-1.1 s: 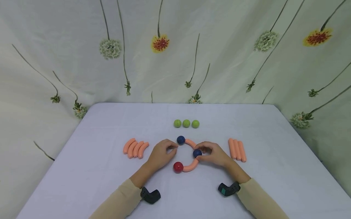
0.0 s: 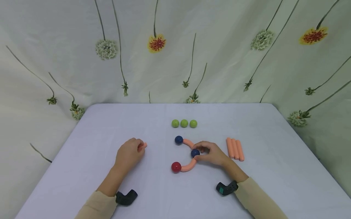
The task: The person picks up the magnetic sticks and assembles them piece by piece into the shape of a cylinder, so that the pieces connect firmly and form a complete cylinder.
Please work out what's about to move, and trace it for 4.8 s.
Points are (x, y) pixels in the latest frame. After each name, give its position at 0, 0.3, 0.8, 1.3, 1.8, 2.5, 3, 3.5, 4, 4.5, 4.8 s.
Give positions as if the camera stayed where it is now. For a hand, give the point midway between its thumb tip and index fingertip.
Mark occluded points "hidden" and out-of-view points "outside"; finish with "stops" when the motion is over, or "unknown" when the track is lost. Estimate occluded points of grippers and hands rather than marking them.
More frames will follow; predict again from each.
curved pink magnetic stick: (142, 147) (146, 150) (153, 150) (166, 145) (169, 145) (168, 150) (169, 156) (169, 157) (169, 157) (169, 157) (170, 153)
left hand: (137, 147) (140, 149) (149, 147) (161, 144) (163, 144) (162, 150) (163, 154) (163, 155) (163, 153) (164, 153) (165, 147)

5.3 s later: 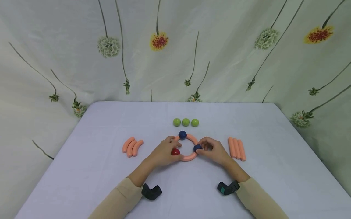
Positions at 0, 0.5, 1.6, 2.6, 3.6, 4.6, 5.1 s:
curved pink magnetic stick: (175, 141) (178, 140) (186, 138) (187, 139) (187, 139) (188, 141) (189, 142)
straight pink magnetic stick: (242, 150) (242, 150) (242, 150) hidden (243, 150) (240, 140) (218, 146)
left hand: (176, 150) (174, 150) (169, 139) stops
right hand: (190, 147) (191, 146) (190, 142) (222, 138) (236, 145) (232, 135) (208, 141)

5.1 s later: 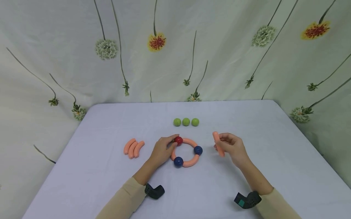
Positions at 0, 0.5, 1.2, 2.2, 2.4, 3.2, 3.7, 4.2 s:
straight pink magnetic stick: (219, 144) (206, 140) (201, 142) (201, 143) (201, 143) (200, 143) (198, 147) (197, 151)
left hand: (171, 139) (171, 139) (171, 139) (171, 139) (171, 139) (178, 145) (190, 159) (187, 159)
right hand: (209, 140) (197, 135) (193, 140) (191, 147) (190, 148) (190, 152) (189, 156) (190, 156)

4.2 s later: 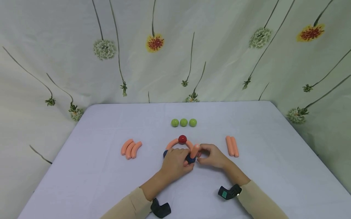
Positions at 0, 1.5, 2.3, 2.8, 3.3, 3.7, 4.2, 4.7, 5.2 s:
magnetic ring assembly with red and blue balls: (180, 152) (188, 145) (189, 147) (190, 147) (190, 147) (191, 148) (191, 151) stops
curved pink magnetic stick: (190, 145) (194, 155) (192, 158) (192, 158) (192, 158) (193, 159) (190, 162) stops
straight pink magnetic stick: (195, 151) (185, 148) (179, 146) (179, 146) (179, 145) (180, 146) (177, 147) stops
straight pink magnetic stick: (235, 147) (235, 147) (235, 147) (235, 147) (239, 147) (240, 144) (223, 137) (205, 145) (204, 146)
left hand: (185, 159) (179, 154) (177, 151) (176, 152) (177, 151) (178, 149) stops
right hand: (188, 156) (187, 156) (194, 150) (227, 139) (230, 144) (231, 139) (216, 134) (198, 144) (196, 144)

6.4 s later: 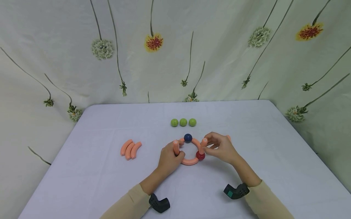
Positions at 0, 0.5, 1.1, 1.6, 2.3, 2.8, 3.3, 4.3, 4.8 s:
curved pink magnetic stick: (190, 162) (190, 162) (189, 163) (188, 161) (183, 156) (183, 157) (186, 158) hidden hidden
straight pink magnetic stick: (176, 148) (176, 148) (176, 147) (176, 145) (174, 137) (174, 137) (174, 137) (171, 134) (171, 134)
straight pink magnetic stick: (203, 146) (203, 146) (203, 145) (202, 146) (198, 145) (198, 146) (198, 146) (188, 149) (187, 148)
straight pink magnetic stick: (229, 139) (229, 139) (229, 139) (229, 139) (229, 139) (229, 139) (229, 139) (229, 139) (231, 147)
left hand: (176, 148) (176, 148) (175, 146) (173, 148) (170, 142) (170, 143) (172, 146) (185, 157) (185, 157)
right hand: (195, 145) (194, 152) (194, 153) (194, 152) (189, 153) (189, 153) (189, 154) (188, 155) (215, 141)

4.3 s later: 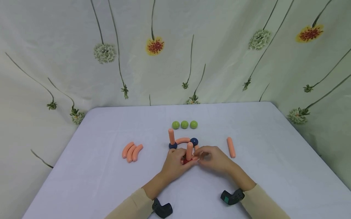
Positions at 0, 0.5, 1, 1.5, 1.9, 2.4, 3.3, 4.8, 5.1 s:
magnetic ring assembly with red and blue balls: (185, 150) (186, 150) (191, 152) (192, 151) (192, 151) (192, 151) (193, 152) (192, 151) (192, 148)
curved pink magnetic stick: hidden hidden (178, 151) (178, 151) (179, 151) (179, 150) (179, 150) (179, 149) (182, 141)
straight pink magnetic stick: (172, 136) (172, 136) (180, 134) (181, 133) (181, 133) (181, 133) (182, 132) (183, 132) (188, 126)
straight pink magnetic stick: (189, 151) (188, 151) (190, 153) (190, 152) (190, 152) (190, 152) (191, 153) (190, 150) (182, 147)
straight pink magnetic stick: (231, 147) (232, 149) (231, 148) (232, 148) (230, 144) (225, 137) (208, 138) (209, 139) (209, 141)
left hand: (186, 160) (186, 160) (189, 162) (189, 161) (190, 161) (190, 160) (190, 161) (187, 158) (181, 152)
right hand: (189, 157) (217, 143) (225, 144) (224, 146) (223, 142) (218, 134) (201, 136) (196, 146) (196, 147)

